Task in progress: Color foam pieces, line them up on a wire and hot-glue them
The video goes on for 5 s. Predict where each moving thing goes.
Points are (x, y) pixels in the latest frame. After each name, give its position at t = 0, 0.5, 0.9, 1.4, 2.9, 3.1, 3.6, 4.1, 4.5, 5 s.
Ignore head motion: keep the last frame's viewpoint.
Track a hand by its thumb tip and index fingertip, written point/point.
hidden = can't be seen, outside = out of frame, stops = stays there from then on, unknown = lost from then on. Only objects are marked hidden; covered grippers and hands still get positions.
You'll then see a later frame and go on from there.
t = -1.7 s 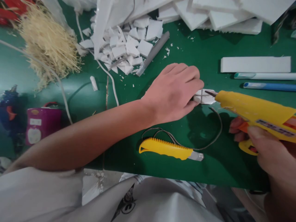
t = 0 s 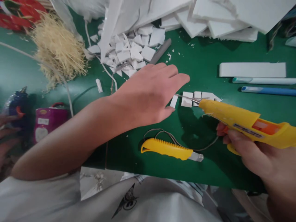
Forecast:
left hand: (169, 104)/(181, 87) (164, 99)/(176, 86) (164, 104)/(181, 89) (174, 103)/(192, 85) (158, 100)/(163, 93) (158, 100)/(162, 94) (158, 100)/(160, 96) (166, 104)/(173, 85) (180, 104)/(196, 83) (179, 104)/(194, 87)
right hand: (223, 131)/(217, 130) (226, 129)/(221, 130) (229, 139)/(231, 132) (220, 124)/(221, 130) (221, 129)/(221, 133) (220, 129)/(219, 130) (221, 127)/(222, 132) (222, 129)/(220, 132) (224, 130)/(221, 134) (224, 130)/(218, 131)

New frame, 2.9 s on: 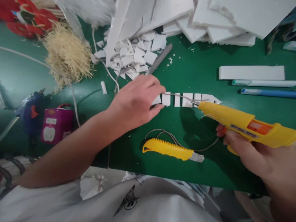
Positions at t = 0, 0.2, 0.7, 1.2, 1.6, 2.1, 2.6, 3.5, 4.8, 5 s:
left hand: (160, 101)/(165, 95) (160, 101)/(164, 95) (160, 101)/(162, 97) (168, 106)/(175, 87) (181, 106)/(196, 86) (180, 105)/(194, 89) (180, 103)/(190, 94) (180, 97)/(179, 103) (184, 97)/(180, 101) (184, 96)/(181, 100)
right hand: (221, 130)/(221, 134) (220, 130)/(219, 131) (220, 127)/(222, 133) (222, 129)/(221, 133) (224, 131)/(221, 134) (223, 130)/(219, 132) (219, 132)/(217, 132) (218, 133)/(220, 128) (221, 127)/(221, 133) (217, 128)/(226, 137)

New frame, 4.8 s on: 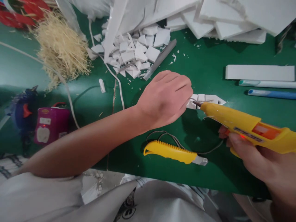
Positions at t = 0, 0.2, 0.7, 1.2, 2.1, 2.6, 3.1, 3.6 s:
right hand: (229, 132)/(227, 136) (224, 131)/(233, 141) (222, 133)/(223, 139) (224, 135)/(227, 140) (221, 135)/(222, 136) (230, 132)/(225, 133) (221, 134)/(222, 136) (221, 136)/(224, 144)

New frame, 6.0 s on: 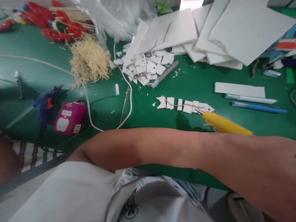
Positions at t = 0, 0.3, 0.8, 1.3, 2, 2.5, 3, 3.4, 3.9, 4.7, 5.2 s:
yellow hot glue gun: hidden hidden (233, 130) (230, 129) (235, 129) (227, 126) (228, 126) (232, 127) (227, 126) (226, 126) (237, 126)
row of white foam pieces on a wire: (185, 106) (185, 106) (190, 108) (190, 109) (191, 109) (191, 109) (190, 109) (193, 110) stops

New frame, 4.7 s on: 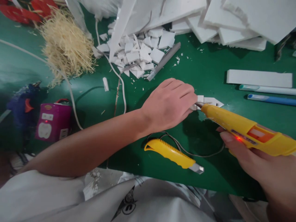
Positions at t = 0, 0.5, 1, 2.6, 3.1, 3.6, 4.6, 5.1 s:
yellow hot glue gun: (243, 127) (258, 128) (264, 130) (280, 127) (276, 125) (272, 123) hidden hidden
row of white foam pieces on a wire: (197, 103) (197, 103) (197, 103) (193, 101) (189, 101) (186, 101) (184, 99) (184, 99)
left hand: (189, 105)/(189, 105) (189, 105)/(188, 105) (188, 107)/(187, 106) (186, 105)/(198, 92) (180, 106)/(194, 88) (175, 105)/(187, 87) (175, 100)/(175, 101) (175, 98)/(173, 102)
right hand: (217, 136)/(221, 137) (229, 131)/(231, 129) (229, 136)/(231, 132) (256, 133)/(250, 138) unknown

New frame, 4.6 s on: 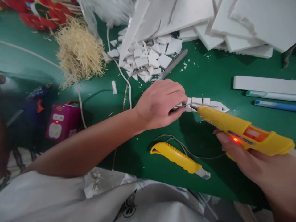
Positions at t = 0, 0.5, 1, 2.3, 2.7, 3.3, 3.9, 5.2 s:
left hand: (183, 105)/(183, 105) (182, 103)/(180, 106) (185, 101)/(181, 105) (187, 100)/(181, 105) (187, 100)/(181, 106) (186, 102)/(181, 108) (188, 109)/(204, 94) (184, 108)/(186, 106)

